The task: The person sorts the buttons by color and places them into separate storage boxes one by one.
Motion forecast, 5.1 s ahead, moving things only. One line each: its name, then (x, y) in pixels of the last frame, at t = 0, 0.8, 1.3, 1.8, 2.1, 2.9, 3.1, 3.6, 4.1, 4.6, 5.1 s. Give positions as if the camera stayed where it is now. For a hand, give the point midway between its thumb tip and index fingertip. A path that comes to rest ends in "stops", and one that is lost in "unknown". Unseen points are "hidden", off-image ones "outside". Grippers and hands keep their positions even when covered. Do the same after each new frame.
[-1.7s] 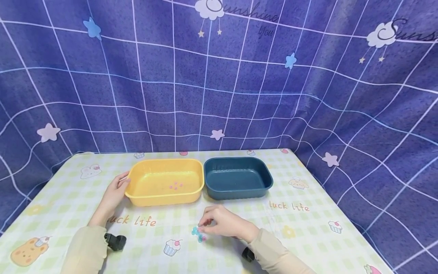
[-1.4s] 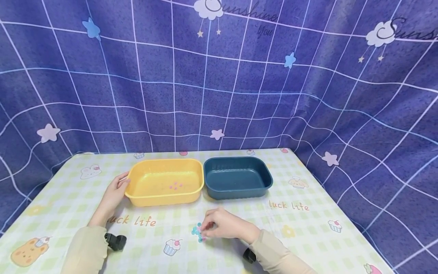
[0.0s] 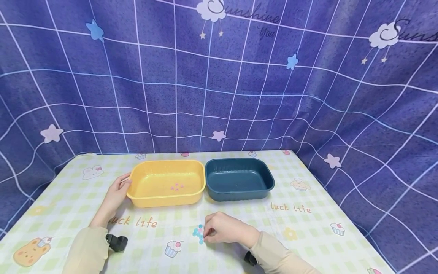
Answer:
small pink button: (205, 240) (204, 236) (203, 225) (199, 210) (197, 201) (192, 183) (190, 181) (186, 180) (180, 180) (171, 180) (170, 179)
right hand: (200, 239) (200, 232) (198, 222) (195, 210) (192, 201) (187, 183) (186, 181) (182, 179) (176, 180) (168, 180) (166, 180)

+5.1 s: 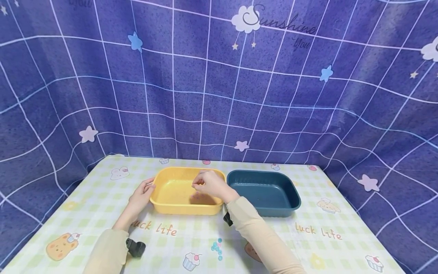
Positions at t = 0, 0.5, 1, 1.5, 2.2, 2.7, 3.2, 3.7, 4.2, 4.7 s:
small pink button: (193, 186) (193, 186) (194, 187) (196, 192) (199, 199) stops
right hand: (189, 186) (189, 186) (190, 186) (194, 185) (203, 189) (207, 193) (211, 202) (211, 210) (212, 221) (213, 228)

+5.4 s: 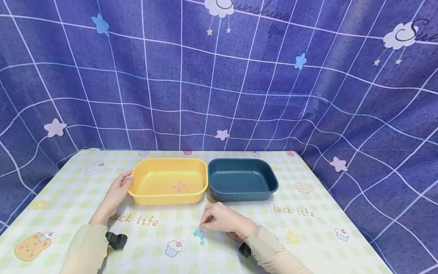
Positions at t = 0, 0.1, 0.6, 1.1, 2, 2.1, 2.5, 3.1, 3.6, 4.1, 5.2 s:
small pink button: (203, 231) (203, 231) (203, 231) (202, 232) (201, 231) (201, 231) (202, 230) (202, 225) (202, 217) (200, 206) (194, 187)
right hand: (196, 227) (197, 228) (199, 230) (197, 230) (196, 230) (196, 230) (197, 228) (198, 224) (198, 216) (197, 206) (190, 187)

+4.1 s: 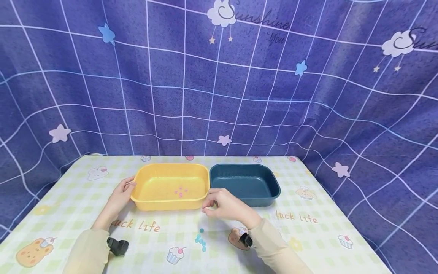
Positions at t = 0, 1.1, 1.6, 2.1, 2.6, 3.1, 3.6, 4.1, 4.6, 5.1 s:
small pink button: (203, 211) (197, 192) (192, 188) (186, 186) (180, 183) (177, 182) (173, 183) (171, 184) (167, 184) (167, 185)
right hand: (199, 210) (192, 192) (188, 188) (182, 186) (176, 182) (174, 182) (170, 184) (167, 184) (163, 185) (163, 184)

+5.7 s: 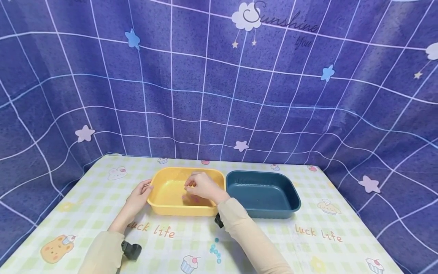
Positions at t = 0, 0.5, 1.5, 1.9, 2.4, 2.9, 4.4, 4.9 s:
right hand: (181, 188) (185, 189) (194, 202) (197, 207) (204, 218) (208, 227) (212, 238) (212, 239)

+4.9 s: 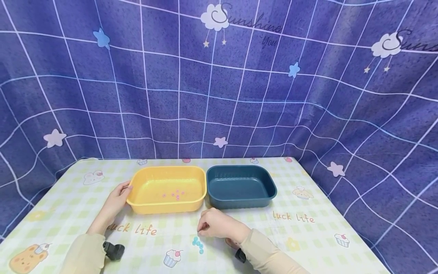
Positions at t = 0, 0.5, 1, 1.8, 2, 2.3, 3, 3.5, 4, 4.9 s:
small teal button: (198, 233) (198, 232) (197, 229) (198, 218) (199, 215) (201, 210) (205, 198) (211, 189) (217, 185) (228, 182)
right hand: (193, 233) (194, 232) (192, 228) (194, 218) (195, 215) (196, 210) (201, 198) (207, 190) (213, 185) (223, 182)

